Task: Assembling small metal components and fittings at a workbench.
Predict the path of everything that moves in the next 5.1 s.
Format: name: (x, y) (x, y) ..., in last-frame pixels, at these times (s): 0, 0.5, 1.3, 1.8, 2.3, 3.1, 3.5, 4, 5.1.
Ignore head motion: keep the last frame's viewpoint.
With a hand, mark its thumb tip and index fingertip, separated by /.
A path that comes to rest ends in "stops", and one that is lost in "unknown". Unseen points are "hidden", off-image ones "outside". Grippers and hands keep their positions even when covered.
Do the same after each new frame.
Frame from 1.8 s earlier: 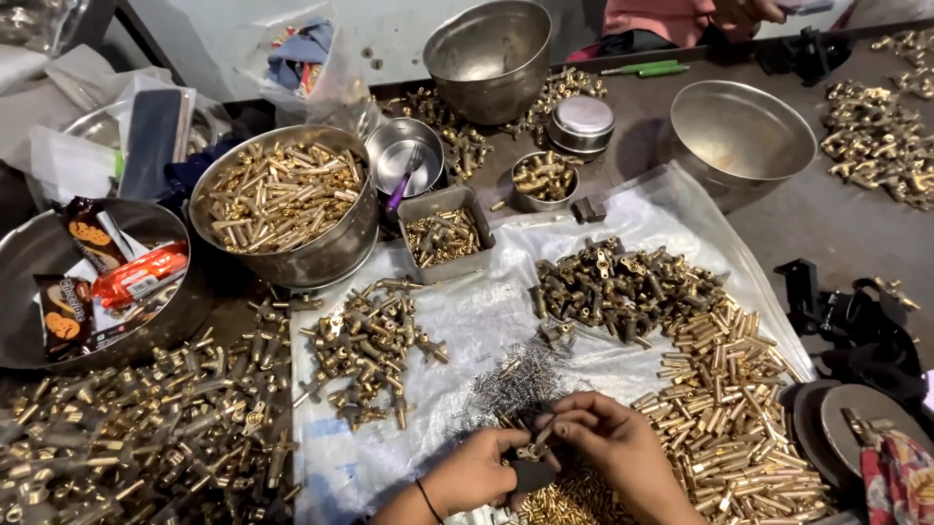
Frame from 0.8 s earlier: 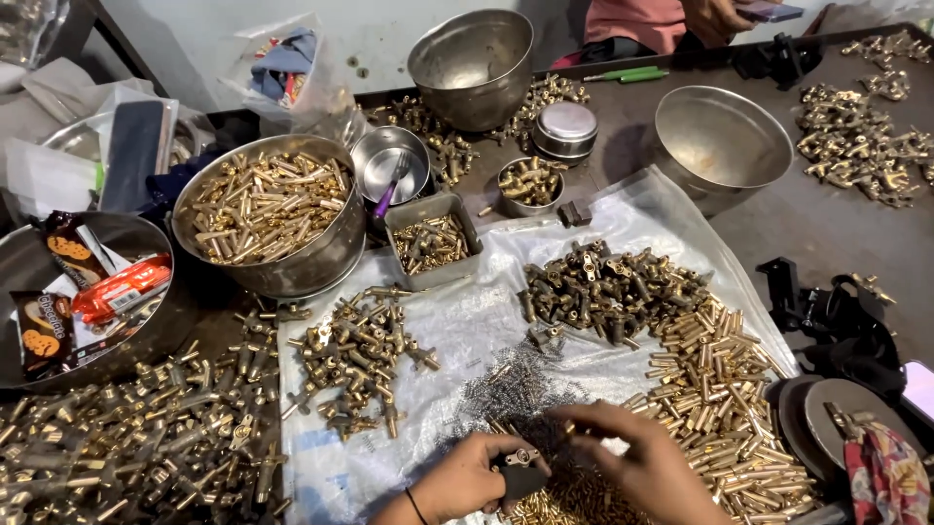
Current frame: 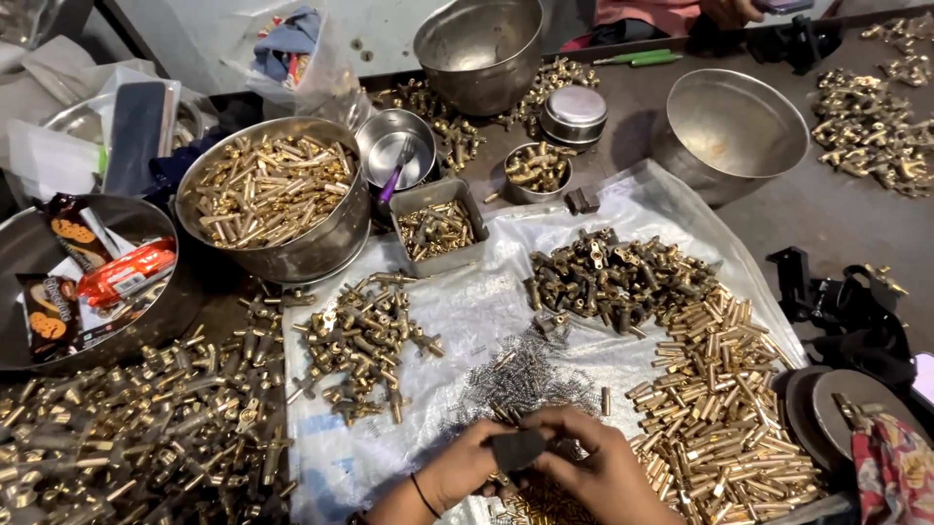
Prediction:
flanged brass fitting: (514, 467) (502, 461) (502, 457) (502, 464) (495, 458) (500, 464) hidden hidden hidden
flanged brass fitting: hidden hidden hidden hidden hidden hidden hidden (507, 431) (486, 516)
left hand: (528, 440)/(538, 460) (518, 427)/(529, 454) (516, 413)/(530, 445) (521, 416)/(531, 454) (509, 404)/(521, 434) (511, 410)/(524, 436) (527, 432)/(533, 452) (514, 451)/(523, 437) outside
right hand: (535, 458)/(527, 422) (625, 458)/(606, 429) (582, 457)/(577, 434) (580, 431)/(582, 413) (529, 456)/(529, 433) (522, 445)/(535, 433) (555, 328)/(558, 315) (480, 362)/(471, 346) (398, 459)/(381, 436)

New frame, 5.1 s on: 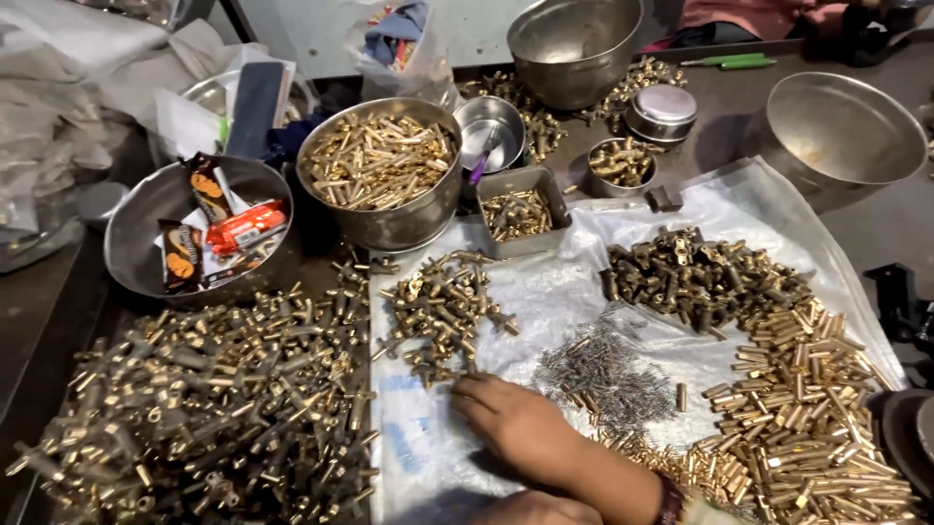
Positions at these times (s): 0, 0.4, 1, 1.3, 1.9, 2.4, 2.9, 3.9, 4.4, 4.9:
flanged brass fitting: (561, 489) outside (617, 429) (572, 401) (573, 437) (551, 431) (549, 425) hidden hidden hidden
left hand: outside/(596, 501) outside/(575, 516) (633, 450)/(644, 440) (581, 424)/(591, 408) (586, 462)/(588, 441) (557, 402)/(573, 413) (546, 387)/(563, 413) (550, 397)/(557, 393) (492, 278)/(487, 251) (591, 323)/(578, 290)
right hand: (475, 425)/(460, 401) (561, 441)/(547, 414) (694, 407)/(704, 392) (683, 392)/(686, 376) (609, 431)/(601, 410) (624, 438)/(613, 411) (596, 438)/(593, 419) (585, 447)/(587, 428) (622, 446)/(621, 428) (847, 243)/(812, 248)

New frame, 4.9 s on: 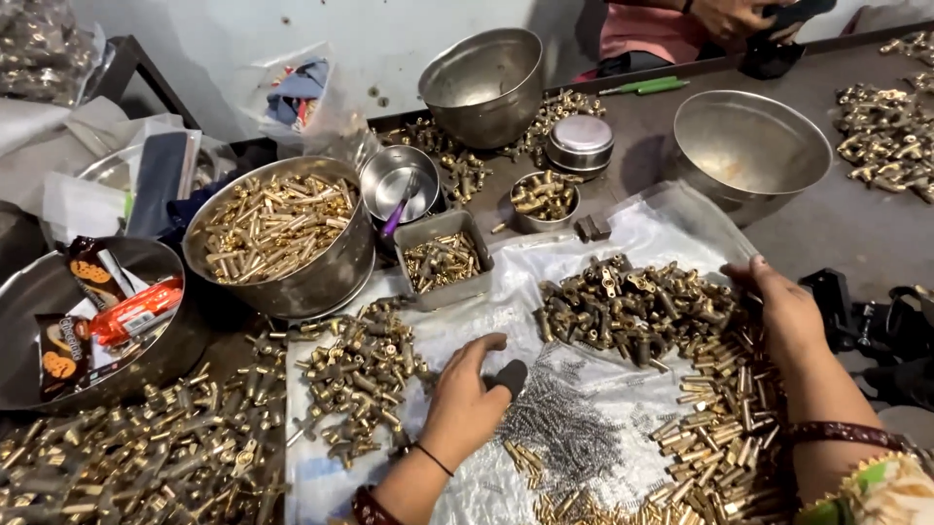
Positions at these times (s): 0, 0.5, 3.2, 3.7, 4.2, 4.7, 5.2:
heap of dark brass fittings: (633, 308) (599, 317) (582, 326) stops
flanged brass fitting: hidden hidden hidden hidden (502, 498) (495, 495) (516, 520)
left hand: (511, 372)/(499, 337) (545, 384)/(539, 350) (533, 521)/(538, 514) outside/(523, 502) (509, 524)/(521, 482) (517, 516)/(529, 482) outside/(536, 509)
right hand: (760, 257)/(732, 265) (659, 283)/(639, 291) (683, 285)/(694, 273) (649, 384)/(662, 362) (576, 443)/(582, 416) (622, 471)/(630, 449) (536, 518)/(536, 503)

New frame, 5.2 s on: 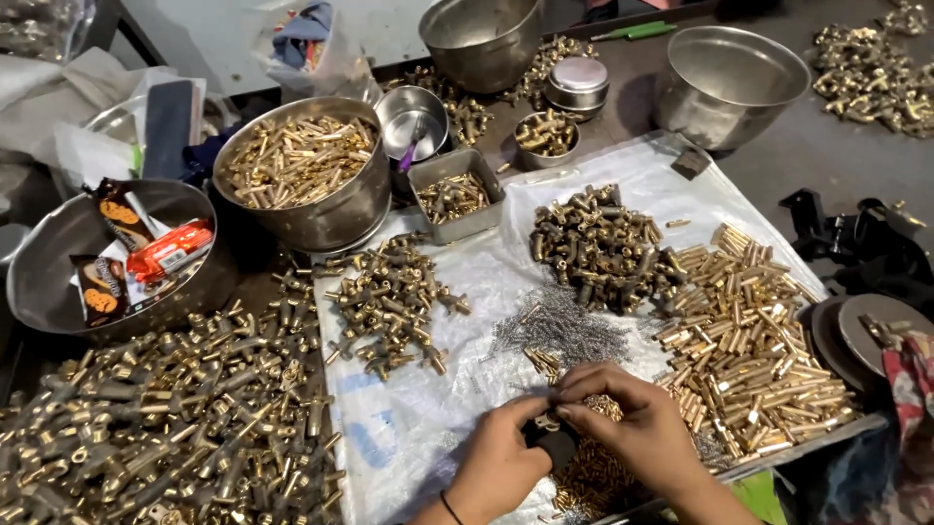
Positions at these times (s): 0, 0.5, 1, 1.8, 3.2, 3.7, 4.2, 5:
flanged brass fitting: (547, 423) (538, 421) (581, 473) (520, 397) (519, 418) (511, 414) (514, 414) (507, 400)
left hand: (548, 450)/(564, 413) (547, 448)/(561, 425) (563, 507)/(599, 477) (536, 425)/(554, 394) (525, 389)/(544, 410) (509, 378)/(529, 409) (507, 377)/(523, 403) (486, 362)/(537, 402)
right hand: (568, 416)/(567, 403) (564, 416)/(565, 405) (553, 366)/(558, 349) (571, 368)/(568, 350) (559, 374)/(549, 358) (550, 382)/(540, 360) (537, 417)/(536, 400) (632, 288)/(644, 274)

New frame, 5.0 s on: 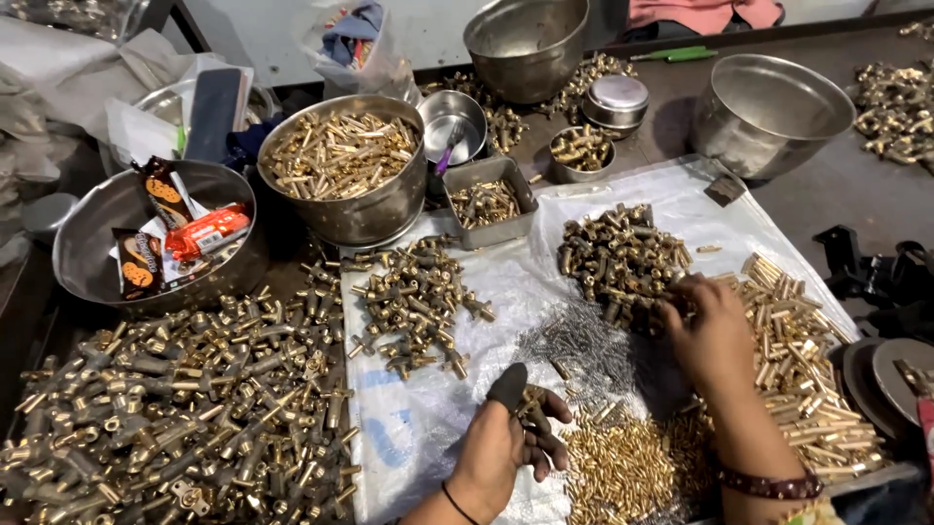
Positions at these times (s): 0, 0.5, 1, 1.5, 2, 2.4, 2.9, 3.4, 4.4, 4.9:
flanged brass fitting: hidden hidden (503, 381) (555, 395) (555, 412) (561, 407) (575, 399) (535, 395) (553, 418) (556, 421)
left hand: (512, 370)/(560, 415) (558, 418)/(576, 431) (529, 394)/(534, 375) (548, 413)/(546, 366) (565, 435)/(579, 400) (557, 424)/(577, 395) (568, 428)/(561, 376) (554, 411)/(564, 385) (573, 440)/(586, 417) (569, 442)/(587, 425)
right hand: (661, 308)/(674, 295) (655, 316)/(663, 296) (571, 392)/(565, 374) (590, 382)/(583, 361) (577, 420)/(575, 405) (616, 397)/(596, 373) (584, 430)/(577, 407) (667, 375)/(674, 349) (653, 377)/(663, 357) (669, 370)/(672, 352)

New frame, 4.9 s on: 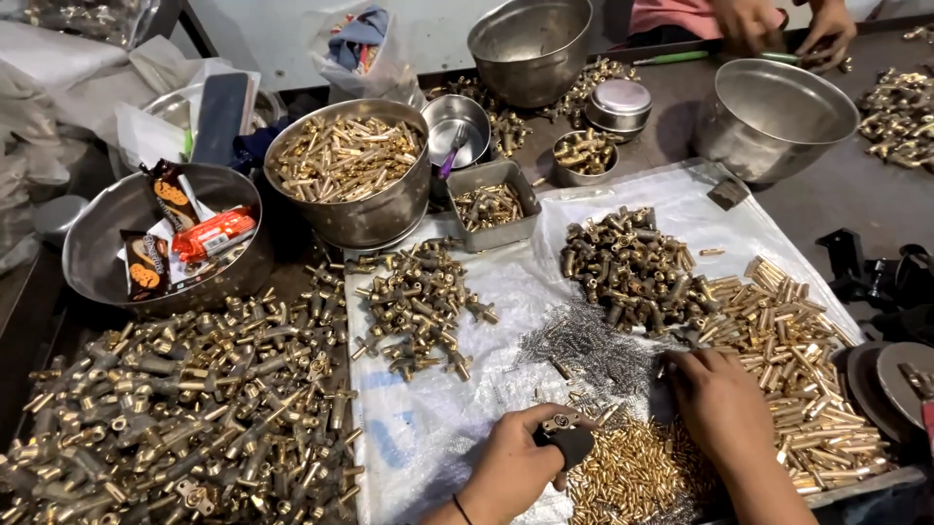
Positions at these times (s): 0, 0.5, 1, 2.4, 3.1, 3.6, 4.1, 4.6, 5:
flanged brass fitting: (560, 424) (544, 417) (560, 421) hidden (560, 433) (555, 443) (559, 468) hidden hidden
left hand: (574, 445)/(591, 428) (563, 441)/(581, 422) (567, 457)/(583, 427) (591, 506)/(608, 499) (558, 396)/(581, 445) (544, 407)/(571, 423) (565, 430)/(582, 455) (570, 418)/(557, 468) (578, 443)/(587, 452)
right hand: (673, 374)/(676, 356) (665, 390)/(675, 383) (602, 436)/(595, 421) (575, 408)/(561, 386) (580, 382)/(579, 370) (579, 441)/(580, 424) (587, 466)/(596, 457) (642, 316)/(654, 289) (652, 318)/(660, 304)

